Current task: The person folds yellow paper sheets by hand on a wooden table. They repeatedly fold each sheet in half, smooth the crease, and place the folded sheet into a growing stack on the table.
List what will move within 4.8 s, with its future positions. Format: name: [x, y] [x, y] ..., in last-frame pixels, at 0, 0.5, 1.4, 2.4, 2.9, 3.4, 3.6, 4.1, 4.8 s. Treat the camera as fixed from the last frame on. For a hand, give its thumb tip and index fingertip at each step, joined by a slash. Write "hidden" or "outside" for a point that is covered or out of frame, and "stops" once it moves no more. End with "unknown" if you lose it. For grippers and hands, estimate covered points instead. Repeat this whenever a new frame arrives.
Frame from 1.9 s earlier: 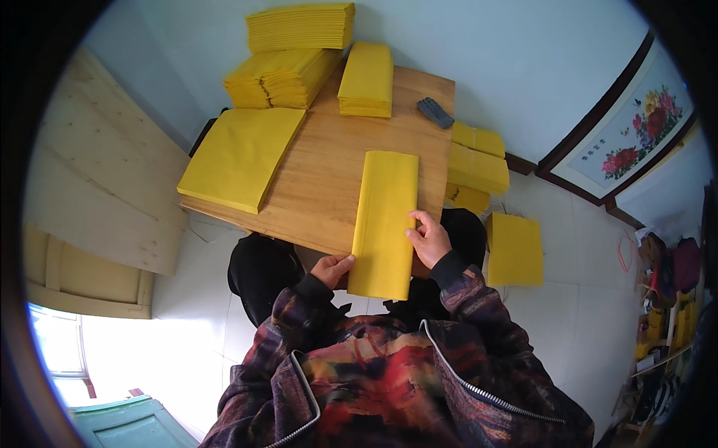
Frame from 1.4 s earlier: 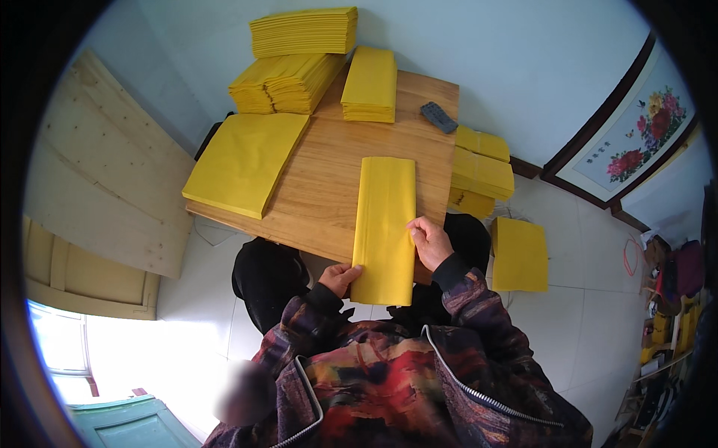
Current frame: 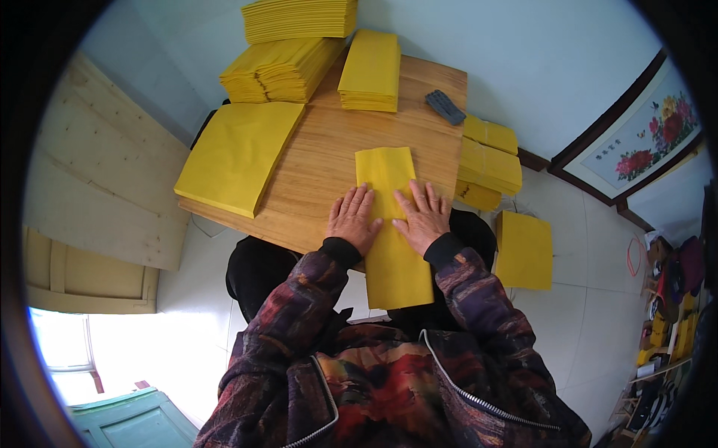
folded yellow paper: [392, 225] [391, 226] [379, 206] [380, 201] [382, 206] [380, 207] [378, 207] [360, 218] [353, 181]
left hand: [378, 221]/[368, 192] [409, 186]/[411, 167] [399, 173]/[398, 144] [412, 240]/[412, 206] [411, 251]/[411, 212] [349, 260]/[342, 248] [353, 281]/[359, 282] [341, 285]/[340, 273] [324, 262]/[319, 240]
right hand: [396, 223]/[400, 192] [393, 225]/[400, 195] [374, 244]/[376, 207] [410, 198]/[406, 175] [357, 174]/[353, 148] [419, 198]/[423, 184] [410, 246]/[411, 226] [392, 236]/[402, 218] [387, 149]/[388, 147]

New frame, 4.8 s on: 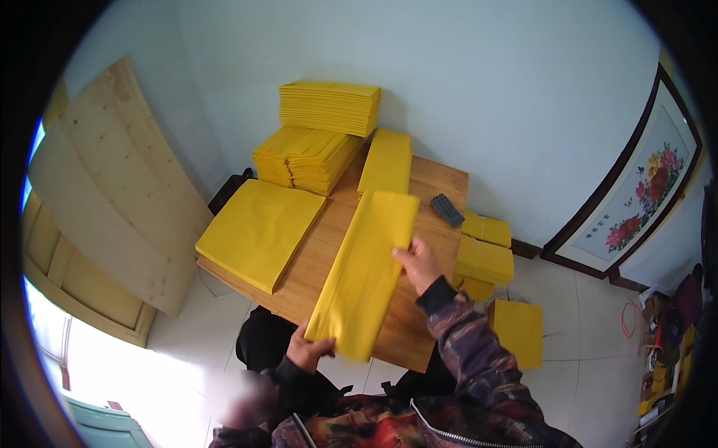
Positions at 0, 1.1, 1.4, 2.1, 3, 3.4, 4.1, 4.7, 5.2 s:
folded yellow paper: [363, 274] [388, 171] stops
left hand: [333, 340]/[329, 322] [367, 191]/[370, 196] [361, 191]/[360, 198] [390, 197]/[386, 181] [336, 358]/[337, 352] [337, 375]/[337, 364] [333, 380]/[333, 370] [346, 381]/[345, 370] [346, 377]/[345, 366]
right hand: [395, 249]/[395, 247] [404, 154]/[407, 156] [402, 154]/[407, 158] [390, 170]/[397, 157] [352, 309]/[349, 298] [320, 336]/[314, 323] [438, 228]/[452, 210] [413, 231]/[417, 225] [272, 278]/[272, 263]

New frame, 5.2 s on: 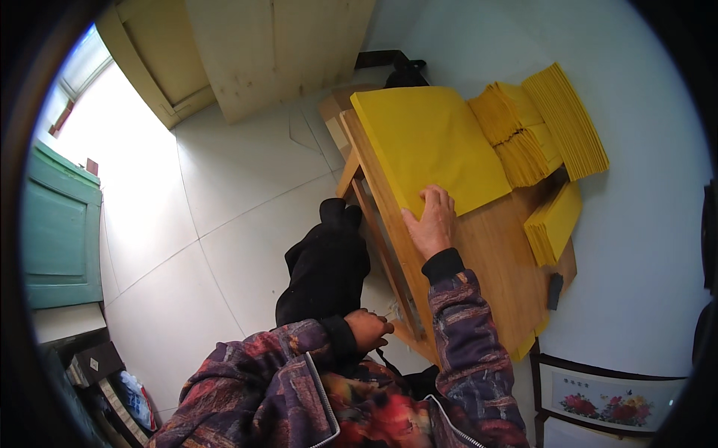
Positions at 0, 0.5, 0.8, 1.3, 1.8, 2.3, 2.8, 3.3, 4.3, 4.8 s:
left hand: [381, 345]/[387, 332] [378, 344]/[386, 330] [378, 340]/[385, 327] [410, 198]/[409, 194] [399, 189]/[419, 175] [403, 189]/[413, 184] [377, 182]/[399, 176] [398, 180]/[406, 181] [415, 186]/[423, 180] [425, 176]/[423, 186]
right hand: [410, 208]/[424, 195] [419, 205]/[428, 198] [424, 201]/[428, 201] [425, 198]/[425, 200] [426, 205]/[428, 210] [450, 198]/[445, 198] [526, 295]/[531, 291] [547, 304]/[550, 310] [456, 209]/[462, 215] [450, 206]/[454, 214]

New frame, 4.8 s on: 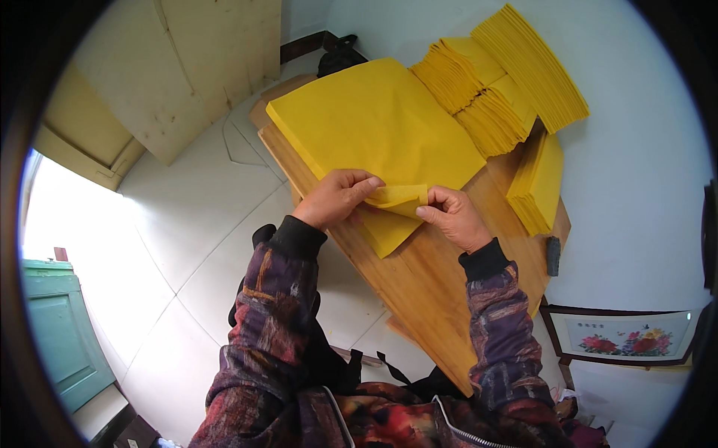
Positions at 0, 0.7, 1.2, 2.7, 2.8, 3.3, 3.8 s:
left hand: [378, 180]/[380, 188] [376, 183]/[376, 186] [378, 187]/[378, 191] [379, 196]/[377, 195] [376, 195]/[375, 195] stops
right hand: [417, 206]/[424, 213] [425, 231]/[424, 221] [417, 217]/[421, 216] [416, 214]/[424, 203] [422, 220]/[433, 199] [418, 238]/[416, 222] [417, 230]/[414, 225]

